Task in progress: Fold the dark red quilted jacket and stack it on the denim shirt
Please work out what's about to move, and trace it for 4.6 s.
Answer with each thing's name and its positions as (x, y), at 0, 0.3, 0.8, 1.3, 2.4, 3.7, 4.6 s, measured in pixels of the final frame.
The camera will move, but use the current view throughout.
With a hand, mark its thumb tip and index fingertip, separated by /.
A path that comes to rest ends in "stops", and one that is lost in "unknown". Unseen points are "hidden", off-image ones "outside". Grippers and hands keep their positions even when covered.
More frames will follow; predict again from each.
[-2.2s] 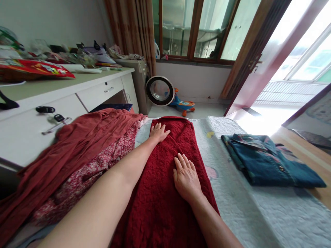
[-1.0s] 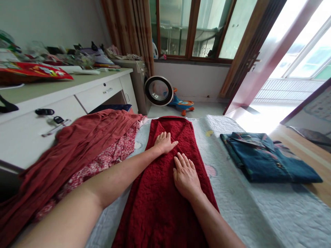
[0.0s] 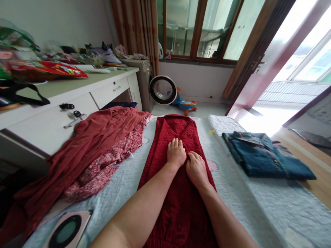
left hand: (184, 148)/(181, 141) (184, 147)/(182, 141) (184, 149)/(179, 139) (184, 150)/(179, 139) (184, 149)/(178, 139) (174, 144)/(176, 139) (174, 130)/(168, 124)
right hand: (190, 160)/(187, 153) (188, 161)/(186, 157) (181, 140)/(180, 135) (182, 132)/(186, 126) (183, 127)/(185, 122) (177, 146)/(177, 140) (176, 147)/(177, 139)

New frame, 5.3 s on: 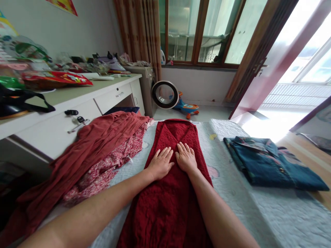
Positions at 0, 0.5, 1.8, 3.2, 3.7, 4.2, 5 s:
dark red quilted jacket: (173, 180) (173, 180) outside outside outside (169, 239) (172, 232)
left hand: (173, 162)/(174, 151) (179, 204)/(176, 180) outside outside outside outside outside
right hand: (176, 152)/(177, 144) (177, 153)/(177, 145) outside outside outside outside outside

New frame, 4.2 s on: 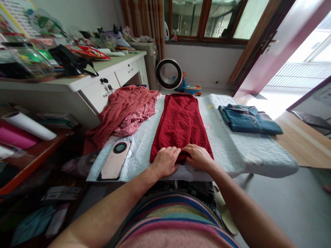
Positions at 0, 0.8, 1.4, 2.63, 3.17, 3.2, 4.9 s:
dark red quilted jacket: (181, 127) (182, 126) (182, 125) (182, 122) (183, 114) stops
left hand: (178, 163)/(180, 153) (175, 158)/(179, 152) (161, 156)/(171, 152) (174, 147)/(187, 144) (177, 113)/(185, 115) (177, 112)/(185, 114) (165, 117)/(161, 112)
right hand: (187, 157)/(182, 153) (179, 159)/(180, 152) (181, 158)/(181, 151) (208, 149)/(197, 143) (202, 114)/(199, 111) (201, 112)/(199, 109) (199, 116)/(199, 115)

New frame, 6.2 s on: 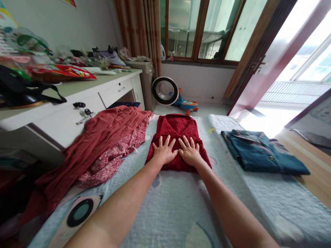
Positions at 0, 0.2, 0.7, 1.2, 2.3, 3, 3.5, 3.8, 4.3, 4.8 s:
right hand: (179, 150)/(179, 139) (179, 150)/(179, 139) (181, 152)/(181, 142) (182, 153)/(183, 141) (185, 146)/(184, 138) (175, 148)/(176, 138) (175, 147)/(177, 138) unknown

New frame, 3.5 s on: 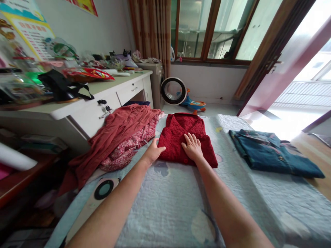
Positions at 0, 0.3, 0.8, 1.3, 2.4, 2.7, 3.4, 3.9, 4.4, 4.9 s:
left hand: (163, 147)/(160, 137) (165, 149)/(163, 142) (158, 147)/(155, 139) (183, 140)/(187, 135) (195, 151)/(191, 139) unknown

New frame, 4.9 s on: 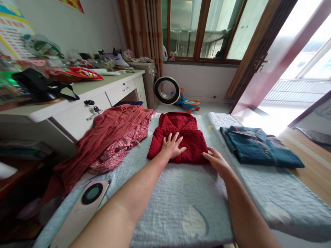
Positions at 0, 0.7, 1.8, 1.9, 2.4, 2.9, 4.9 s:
dark red quilted jacket: (179, 138) (179, 138) (177, 137) (177, 137) (177, 137) (178, 138) (180, 116)
right hand: (202, 152)/(202, 149) (206, 151)/(208, 150) (182, 142)/(181, 133) (182, 141)/(182, 133) (184, 164)/(184, 147) (206, 163)/(197, 150) (197, 119)/(196, 119)

